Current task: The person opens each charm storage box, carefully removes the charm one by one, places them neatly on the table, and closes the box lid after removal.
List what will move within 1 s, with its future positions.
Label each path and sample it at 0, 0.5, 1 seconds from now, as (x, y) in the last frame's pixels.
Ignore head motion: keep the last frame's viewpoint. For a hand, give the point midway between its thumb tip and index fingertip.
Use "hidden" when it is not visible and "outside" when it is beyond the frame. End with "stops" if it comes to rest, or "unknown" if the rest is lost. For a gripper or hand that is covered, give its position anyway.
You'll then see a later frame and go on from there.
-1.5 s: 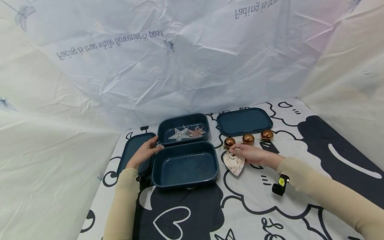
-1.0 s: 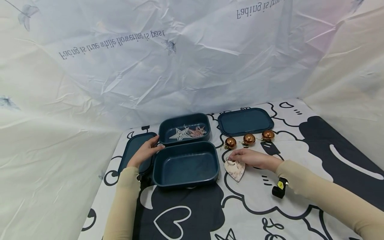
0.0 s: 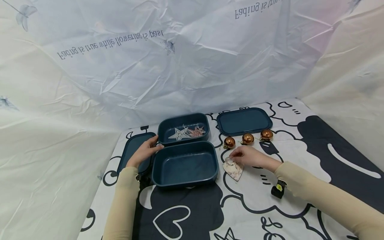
right hand: (233, 159) (236, 156) (228, 137)

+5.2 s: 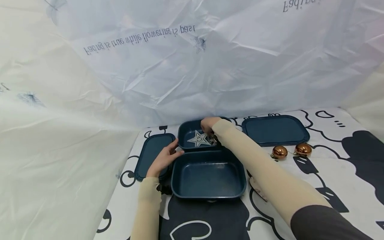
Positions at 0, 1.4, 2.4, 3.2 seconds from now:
white star ornament: (199, 139) (199, 136) (236, 104) (290, 95)
right hand: (208, 135) (200, 127) (245, 90) (313, 83)

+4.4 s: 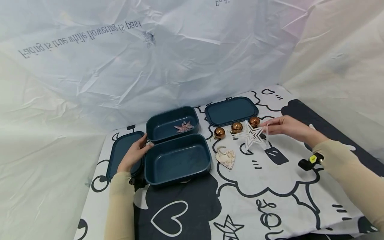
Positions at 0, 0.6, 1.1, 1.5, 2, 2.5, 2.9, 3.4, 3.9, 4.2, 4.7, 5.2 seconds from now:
white star ornament: (252, 135) (251, 150) (250, 151) (249, 151) (250, 152) (250, 152) (250, 152) (250, 152) (251, 153) (245, 154) stops
right hand: (265, 129) (263, 141) (261, 142) (260, 143) (260, 145) (260, 144) (261, 144) (262, 142) (262, 139) (261, 129) (250, 107) (225, 87)

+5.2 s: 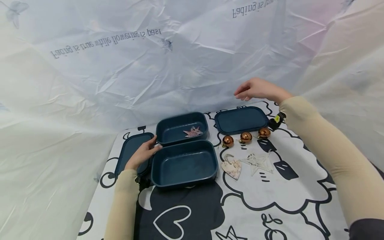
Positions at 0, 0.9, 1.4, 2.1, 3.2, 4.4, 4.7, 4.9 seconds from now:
pink glitter star ornament: (193, 133) (193, 133) (193, 133) (191, 132) (189, 133) (187, 126) (189, 116) (195, 109)
right hand: (237, 95) (196, 105) (195, 126) (198, 132) (197, 132) (195, 126) (196, 115) (203, 107)

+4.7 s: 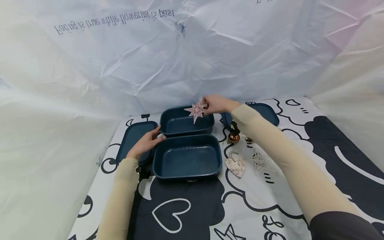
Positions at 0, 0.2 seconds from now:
pink glitter star ornament: (197, 110) (204, 103)
right hand: (205, 110) (213, 101)

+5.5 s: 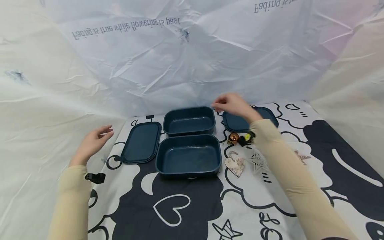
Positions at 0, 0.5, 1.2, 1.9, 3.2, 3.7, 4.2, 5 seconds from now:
dark teal box lid: (142, 142) (142, 142) (142, 142) (140, 143) (105, 154) (123, 133) (159, 114) (180, 133)
left hand: (112, 129) (101, 138) (110, 153) (119, 155) unknown
right hand: (214, 106) (157, 129) (136, 171) (137, 172) (122, 167) (155, 138) (197, 110) (215, 123)

